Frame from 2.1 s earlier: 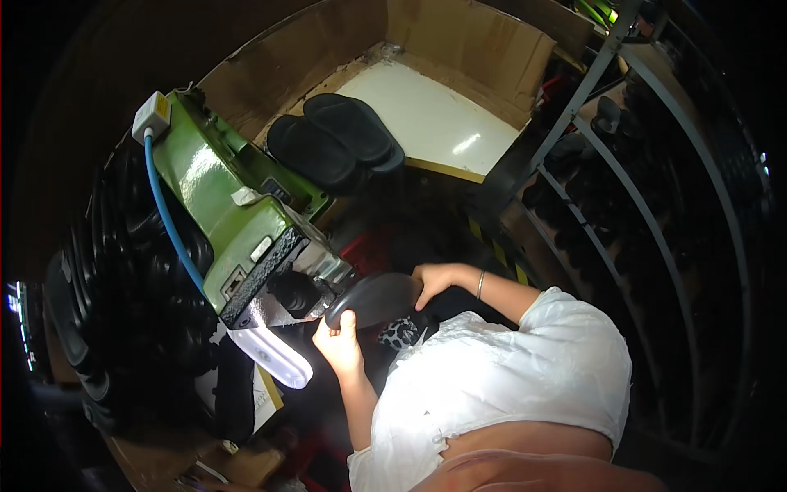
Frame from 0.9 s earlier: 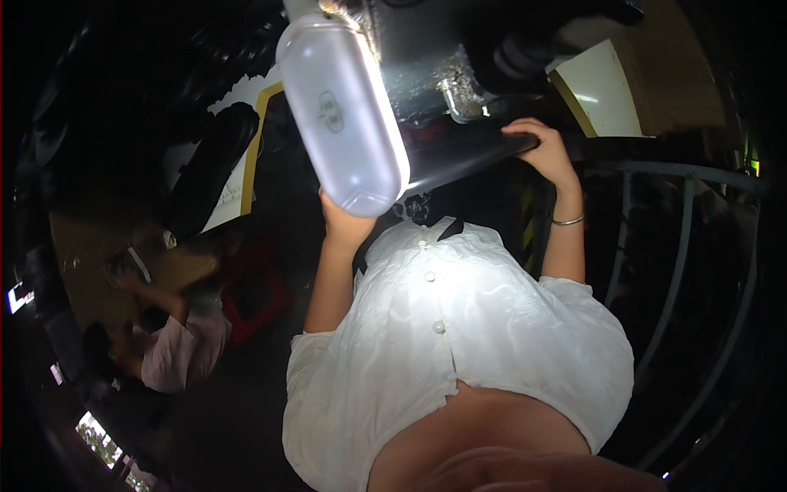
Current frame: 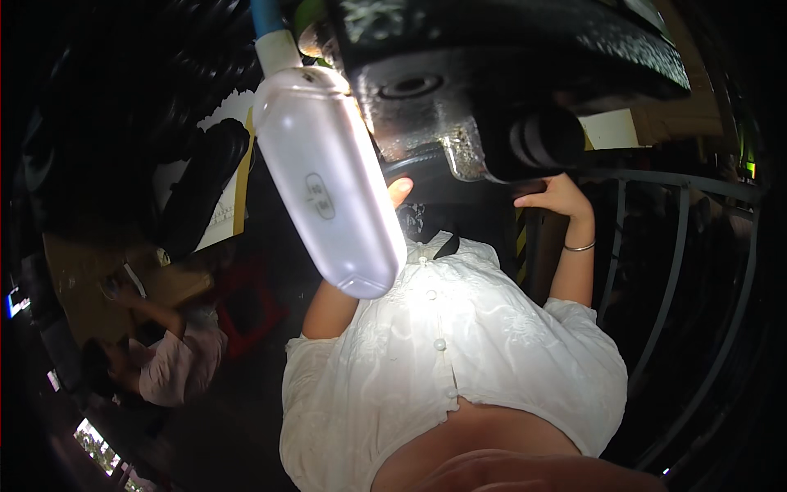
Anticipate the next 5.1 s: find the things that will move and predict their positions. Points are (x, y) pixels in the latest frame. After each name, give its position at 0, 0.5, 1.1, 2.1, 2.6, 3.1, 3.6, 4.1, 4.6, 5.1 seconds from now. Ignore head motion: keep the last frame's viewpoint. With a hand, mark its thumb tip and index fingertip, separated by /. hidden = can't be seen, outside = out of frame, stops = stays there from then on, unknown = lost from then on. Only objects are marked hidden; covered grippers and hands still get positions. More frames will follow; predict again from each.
black rubber shoe sole: (465, 182) (448, 160) (404, 177) (468, 169) (491, 163) (472, 173) (463, 174) (494, 153) (527, 18) hidden
left hand: (398, 182)/(391, 172) (366, 200)/(364, 188) (302, 206)/(281, 194) (359, 206)/(344, 189) (425, 204)/(409, 189) (428, 194)/(407, 179) (432, 172)/(421, 159) (414, 188)/(406, 167) (372, 179)/(361, 149) (254, 171)/(200, 142)
right hand: (518, 202)/(524, 192) (536, 157)/(537, 133) (480, 159)/(477, 141) (567, 173)/(575, 160) (573, 151)/(563, 113) (493, 186)/(490, 169) (500, 200)/(498, 186) (571, 141)/(569, 120) (509, 68)/(542, 40) (445, 150)/(445, 129)

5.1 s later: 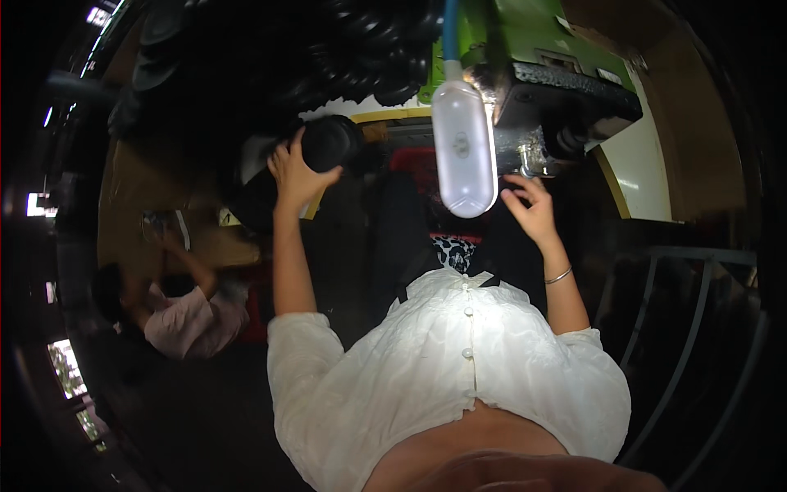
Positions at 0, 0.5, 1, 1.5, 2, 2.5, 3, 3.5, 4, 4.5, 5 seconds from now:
black rubber shoe sole: (301, 160) (508, 220) (488, 226) (533, 210) (501, 199) (447, 211) (477, 197) (510, 221) (541, 195) (489, 198) (457, 200)
left hand: (338, 171)/(299, 130) (519, 228)/(509, 208) (495, 211)/(491, 197) (476, 213)/(468, 191) (421, 218)/(409, 197) (380, 246)/(371, 231) (478, 211)/(468, 193) (482, 205)/(475, 196) (465, 206)/(456, 194) (398, 219)/(390, 202) (355, 232)/(348, 219)
right hand: (503, 196)/(507, 178) (448, 262)/(447, 246) (479, 268)/(477, 249) (593, 232)/(597, 213) (570, 202)/(579, 180) (501, 207)/(513, 163) (479, 201)/(506, 134) (546, 260)/(554, 252) (606, 196)/(610, 167) (545, 193)/(547, 156) (474, 211)/(487, 166)

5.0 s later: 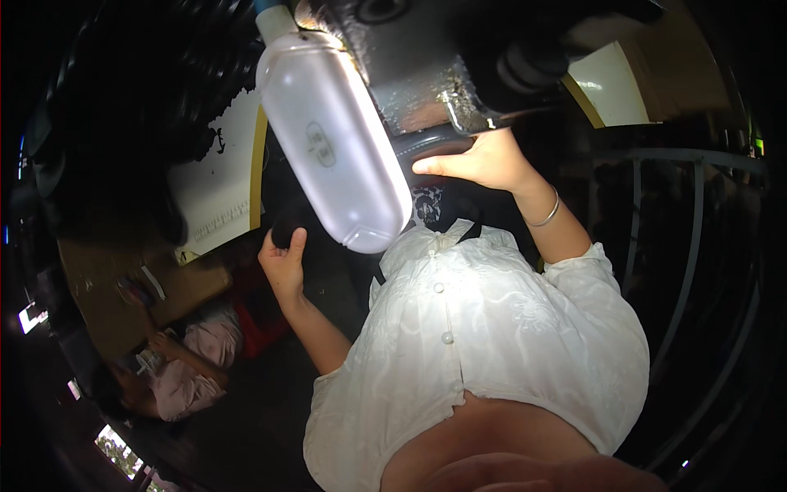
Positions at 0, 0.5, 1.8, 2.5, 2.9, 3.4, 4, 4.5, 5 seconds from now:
black rubber shoe sole: (400, 160) (423, 168) (398, 160) outside outside outside hidden hidden hidden
black rubber shoe sole: hidden hidden hidden hidden hidden hidden (45, 136) (176, 315) (466, 166)
left hand: (304, 228)/(293, 216) (422, 222)/(415, 209) (396, 178)/(377, 171) (410, 181)/(404, 171) (387, 192)/(382, 185) (282, 161)/(274, 156) unknown
right hand: (422, 171)/(423, 112) (413, 171)/(419, 110) (413, 174)/(411, 151) outside outside (528, 8)/outside (511, 66)/(509, 55) (451, 166)/(444, 136) (418, 225)/(408, 198)

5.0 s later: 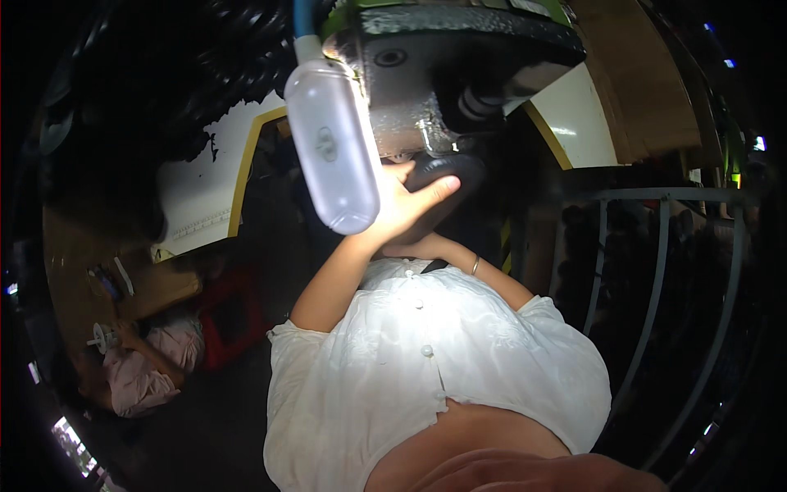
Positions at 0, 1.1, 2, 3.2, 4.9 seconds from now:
black rubber shoe sole: (437, 197) (433, 174) (390, 184) (439, 165) (533, 2)
left hand: (447, 187)/(443, 172) (358, 206)/(340, 186) (401, 212)/(382, 184) (348, 211)/(334, 195) (269, 93)/(250, 81)
right hand: (387, 252)/(380, 225) (521, 165)/(526, 137) (396, 186)/(407, 107) (511, 138)/(511, 99) (553, 65)/(572, 52)

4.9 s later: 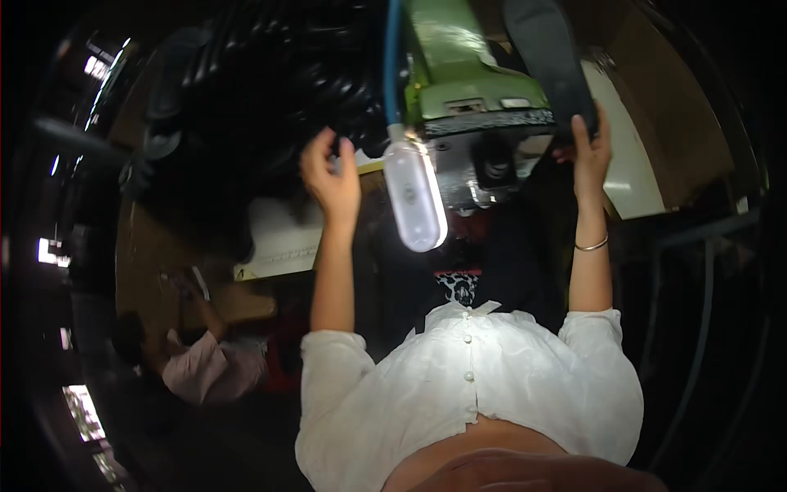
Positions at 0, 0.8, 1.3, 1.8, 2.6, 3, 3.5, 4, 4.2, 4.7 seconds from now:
black rubber shoe sole: (553, 61) (537, 83) hidden hidden hidden hidden hidden hidden hidden hidden
black rubber shoe sole: (172, 80) (162, 93) (372, 252) (485, 255) (509, 242) (501, 233) (428, 250) (445, 239) (465, 230) (522, 235)
left hand: (350, 159)/(334, 147) (153, 118)/(135, 111) (301, 282)/(283, 271) (487, 261)/(479, 237) (468, 244)/(458, 228) (428, 252)/(417, 237) (367, 291)/(355, 277) (461, 256)/(447, 238) (469, 234)/(458, 220) (465, 237)/(455, 227)
right hand: (576, 120)/(593, 103) (495, 190)/(492, 180) (454, 265)/(454, 229) (469, 297)/(465, 280) (561, 250)/(560, 237) (570, 219)/(570, 196) (485, 240)/(483, 204) (451, 241)/(456, 171) (470, 250)/(463, 209) (583, 247)/(583, 226)

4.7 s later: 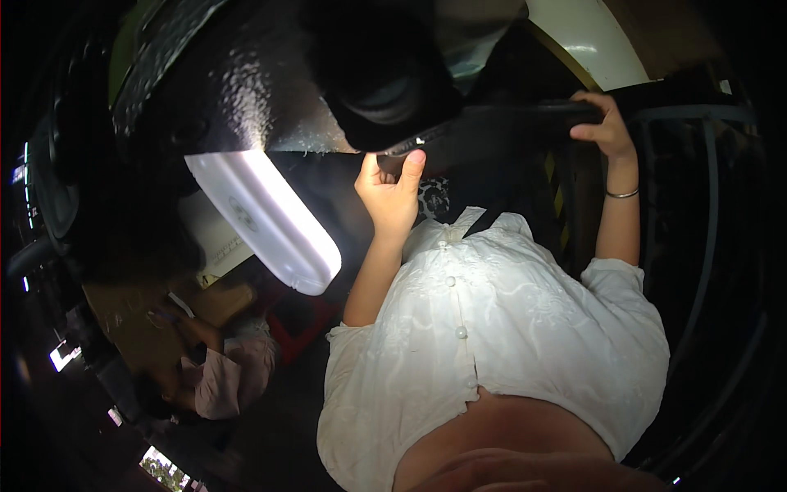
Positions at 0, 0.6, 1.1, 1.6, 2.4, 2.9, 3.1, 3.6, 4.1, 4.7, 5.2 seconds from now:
black rubber shoe sole: (492, 129) (450, 132) (367, 176) (401, 170) (435, 158) (402, 151) (394, 158) (402, 170) (444, 155) (477, 130) (434, 152)
left hand: (419, 152)/(403, 142) (362, 198)/(346, 187) (300, 236)/(285, 223) (409, 216)/(399, 210) (420, 176)/(393, 166) (399, 168)/(355, 169) (384, 173)/(355, 179) (329, 203)/(330, 175) (445, 143)/(432, 131) (417, 156)/(404, 143) (408, 199)/(381, 182)
right hand: (571, 134)/(566, 109) (522, 78)/(505, 37) (423, 162)/(405, 110) (392, 172)/(387, 121) (453, 166)/(445, 140) (421, 164)/(414, 134) (408, 173)/(405, 146) (440, 184)/(427, 158) (447, 187)/(441, 173) (539, 124)/(537, 109) (487, 130)/(474, 111)

